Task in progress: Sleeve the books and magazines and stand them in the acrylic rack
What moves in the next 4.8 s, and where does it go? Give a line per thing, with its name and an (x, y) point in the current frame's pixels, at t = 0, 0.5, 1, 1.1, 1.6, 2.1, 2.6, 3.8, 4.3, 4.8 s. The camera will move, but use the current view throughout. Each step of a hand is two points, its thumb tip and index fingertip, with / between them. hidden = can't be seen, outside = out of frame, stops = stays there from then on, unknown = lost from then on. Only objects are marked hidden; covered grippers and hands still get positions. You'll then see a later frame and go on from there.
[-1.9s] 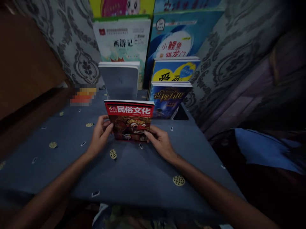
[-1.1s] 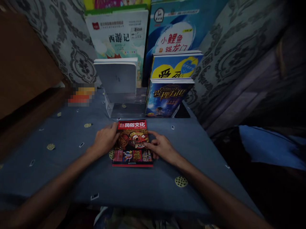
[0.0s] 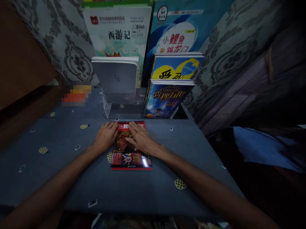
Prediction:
red folk culture magazine: (131, 146) (131, 145) (131, 145) (131, 145) (133, 144) (132, 144) (122, 143) (123, 143) (121, 144) (125, 145)
left hand: (117, 129)/(120, 127) (119, 129)/(121, 127) (140, 131)/(145, 128) (141, 131)/(145, 128) (145, 157)/(153, 156) (141, 172)/(155, 173) (134, 155)/(131, 151) (140, 147)/(135, 147) (133, 143)/(132, 138) (126, 136)/(121, 130)
right hand: (125, 139)/(126, 126) (142, 123)/(137, 119) (145, 119)/(139, 117) (145, 119)/(139, 117) (144, 121)/(138, 119) (142, 125)/(137, 121) (148, 131)/(142, 135) (153, 132)/(145, 135) (146, 141)/(141, 141) (145, 133)/(140, 126)

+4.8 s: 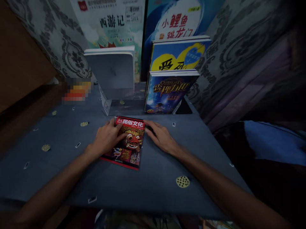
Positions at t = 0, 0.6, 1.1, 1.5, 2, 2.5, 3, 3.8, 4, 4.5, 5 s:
red folk culture magazine: (125, 142) (130, 136) (131, 135) (131, 135) (130, 135) (130, 136) (130, 137) (128, 137) (128, 138) (128, 133) (121, 121)
left hand: (126, 133)/(121, 127) (132, 138)/(130, 134) (136, 157)/(140, 147) (139, 155)/(142, 148) (139, 158)/(137, 151) (140, 156)/(142, 140) (141, 156)/(142, 134) (124, 127)/(121, 119) (119, 122)/(118, 116) (119, 118)/(120, 117) (98, 104)/(109, 108)
right hand: (145, 129)/(140, 123) (142, 131)/(137, 125) (146, 140)/(139, 138) (146, 141)/(140, 141) (139, 158)/(134, 140) (139, 157)/(133, 126) (133, 139)/(133, 117) (141, 162)/(137, 125) (142, 164)/(137, 127) (141, 160)/(138, 122) (139, 139)/(127, 127)

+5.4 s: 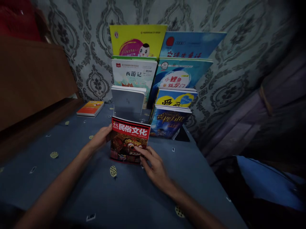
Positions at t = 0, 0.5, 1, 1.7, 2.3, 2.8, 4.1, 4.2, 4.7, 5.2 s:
red folk culture magazine: (129, 141) (128, 121) (128, 98) (131, 98) (130, 98) (131, 102) (130, 104) stops
left hand: (116, 125)/(121, 131) (114, 106)/(119, 113) (105, 89)/(113, 98) (111, 90)/(116, 98) (113, 88)/(118, 95) (118, 94)/(116, 95) (116, 98)/(117, 84) (116, 99)/(114, 84) (115, 101)/(116, 95) (115, 101)/(116, 93)
right hand: (142, 156)/(134, 146) (139, 134)/(131, 127) (139, 113)/(134, 107) (137, 113)/(134, 109) (138, 112)/(137, 104) (138, 114)/(137, 108) (137, 117)/(135, 110) (137, 116)/(137, 109) (136, 116)/(140, 105) (135, 116)/(139, 106)

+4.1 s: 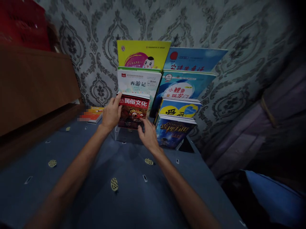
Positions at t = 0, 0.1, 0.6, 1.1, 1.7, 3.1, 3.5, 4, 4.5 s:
red folk culture magazine: (133, 112) (133, 112) (135, 113) (135, 113) (133, 113) (137, 111) (138, 111) stops
left hand: (120, 106)/(121, 92) (120, 107)/(118, 92) (118, 109)/(119, 102) (118, 109)/(119, 101) (118, 109)/(117, 93) (118, 108)/(118, 97) (118, 109)/(119, 98) (119, 108)/(121, 102) (119, 108)/(121, 105)
right hand: (139, 126)/(138, 118) (140, 125)/(140, 118) (139, 124)/(143, 113) (138, 124)/(142, 114) (139, 105)/(143, 93) (142, 99)/(142, 99) (142, 100)/(142, 98) (141, 111)/(148, 102) (139, 122)/(143, 114)

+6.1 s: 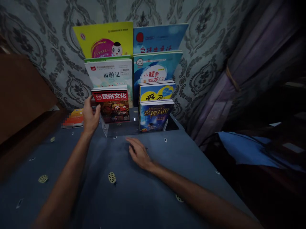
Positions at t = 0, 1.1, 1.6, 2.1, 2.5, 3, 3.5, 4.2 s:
orange and yellow book: (76, 118) (77, 118) (78, 120) (78, 120) (77, 122) (79, 136) (82, 141) (83, 146)
left hand: (100, 105)/(94, 95) (83, 123)/(78, 119) (84, 127)/(80, 122) (79, 129)/(81, 125) (79, 130)/(80, 129) (80, 146)/(83, 146) (87, 132)/(87, 130) (87, 133)/(88, 130)
right hand: (130, 146)/(122, 139) (129, 148)/(122, 148) stops

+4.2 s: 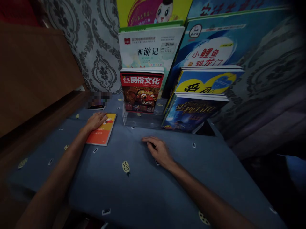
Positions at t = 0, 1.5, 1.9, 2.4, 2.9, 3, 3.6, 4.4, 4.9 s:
orange and yellow book: (101, 128) (113, 155) (143, 162) (155, 165) (154, 166) (154, 165) (152, 164) (144, 165) (145, 165)
left hand: (106, 117)/(107, 114) (120, 137)/(120, 130) (150, 143)/(148, 134) (149, 159)/(147, 146) (148, 148)/(149, 139) (148, 148)/(149, 138) (149, 150)/(149, 139) (166, 170)/(161, 159) (165, 166)/(159, 163)
right hand: (148, 143)/(139, 142) (149, 142)/(142, 138) (168, 142)/(160, 136) (169, 146)/(162, 138) (158, 151)/(150, 141) (154, 153)/(147, 142) (164, 151)/(160, 142) (180, 142)/(167, 144) (182, 141)/(169, 143)

